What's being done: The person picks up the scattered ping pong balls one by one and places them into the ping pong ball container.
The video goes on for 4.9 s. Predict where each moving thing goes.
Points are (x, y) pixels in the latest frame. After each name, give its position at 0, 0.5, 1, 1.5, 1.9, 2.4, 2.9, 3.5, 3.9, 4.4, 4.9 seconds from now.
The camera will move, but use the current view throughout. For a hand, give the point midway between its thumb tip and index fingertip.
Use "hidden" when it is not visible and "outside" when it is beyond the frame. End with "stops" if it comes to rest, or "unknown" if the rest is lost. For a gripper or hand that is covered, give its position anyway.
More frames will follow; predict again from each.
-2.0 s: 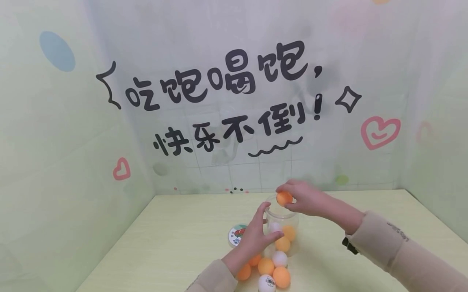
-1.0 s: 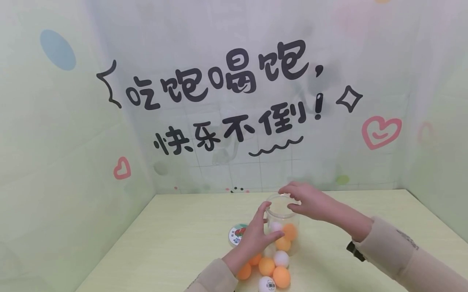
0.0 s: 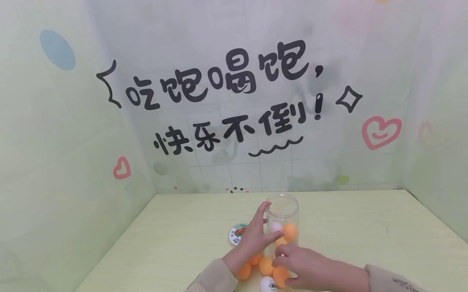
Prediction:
orange ping pong ball: (281, 277) (281, 278) (281, 279) (284, 281) (291, 278) (309, 257) (320, 238) (320, 223) (319, 213) (313, 200) (299, 191)
right hand: (273, 274) (274, 282) (273, 282) (276, 284) (283, 280) (298, 259) (308, 242) (309, 226) (307, 216) (302, 203) (289, 193)

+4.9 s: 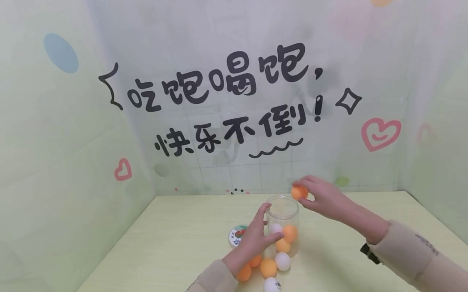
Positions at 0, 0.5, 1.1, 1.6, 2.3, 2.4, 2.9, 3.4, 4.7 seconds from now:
orange ping pong ball: (299, 191) (289, 194) (289, 199) (283, 219) stops
left hand: (271, 217) (270, 217) (271, 217) (270, 217) (270, 216) (270, 216) (269, 216) (269, 216) (239, 257)
right hand: (290, 193) (280, 195) (280, 200) (282, 205) (281, 214) stops

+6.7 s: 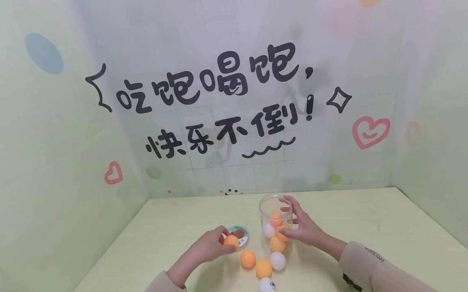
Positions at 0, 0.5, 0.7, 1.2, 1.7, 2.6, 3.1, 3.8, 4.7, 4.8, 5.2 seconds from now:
orange ping pong ball: (231, 243) (237, 210) (244, 201) (257, 195) (268, 199) (270, 229) stops
orange ping pong ball: (248, 260) (248, 260) (248, 260) (248, 260) (248, 260) (248, 260) (248, 260) (245, 263) (243, 251) (243, 248) (243, 235)
left hand: (227, 243) (232, 210) (239, 201) (252, 195) (261, 198) (247, 217) (244, 254) (240, 264) (240, 253) (239, 250) (241, 236)

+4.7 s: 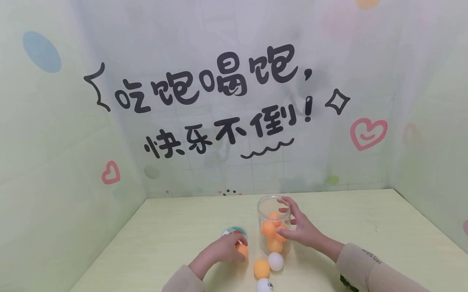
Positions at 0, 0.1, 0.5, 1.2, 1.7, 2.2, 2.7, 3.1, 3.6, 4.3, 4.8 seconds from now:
orange ping pong ball: (241, 251) (241, 248) (242, 236) (241, 213) (246, 202) (261, 196) (270, 200) (282, 220) stops
left hand: (238, 253) (238, 250) (239, 237) (239, 212) (244, 200) (259, 195) (268, 198) (269, 201) (265, 203) (263, 248) (266, 285)

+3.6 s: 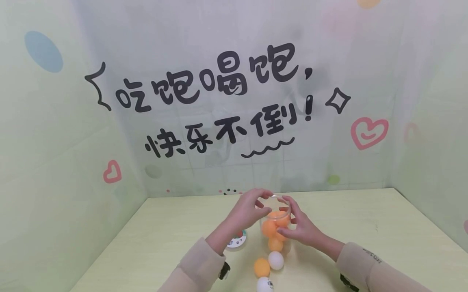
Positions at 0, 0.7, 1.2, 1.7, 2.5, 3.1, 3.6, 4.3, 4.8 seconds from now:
white ping pong ball with black logo: (265, 286) (265, 286) (265, 286) (262, 286) (260, 291) (258, 278) (256, 260) (255, 222) (259, 203)
left hand: (265, 202) (263, 248) (266, 284) outside outside (255, 283) (252, 262) (251, 223) (257, 202)

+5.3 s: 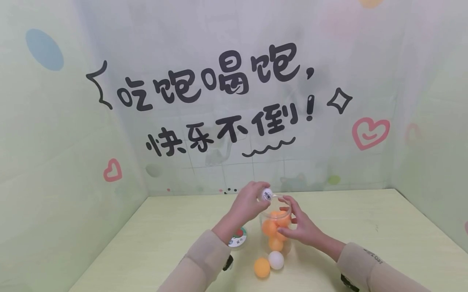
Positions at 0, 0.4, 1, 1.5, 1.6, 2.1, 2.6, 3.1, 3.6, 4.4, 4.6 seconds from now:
white ping pong ball with black logo: (266, 195) (267, 211) stops
yellow-orange ping pong ball: (262, 268) (262, 268) (262, 268) (262, 268) (262, 268) (264, 266) (264, 266) (259, 257) (254, 246) (249, 222) (248, 218)
left hand: (263, 195) (262, 196) (252, 219) (257, 253) (258, 257) (259, 268) (258, 268) (254, 259) (250, 248) (247, 223) (246, 217)

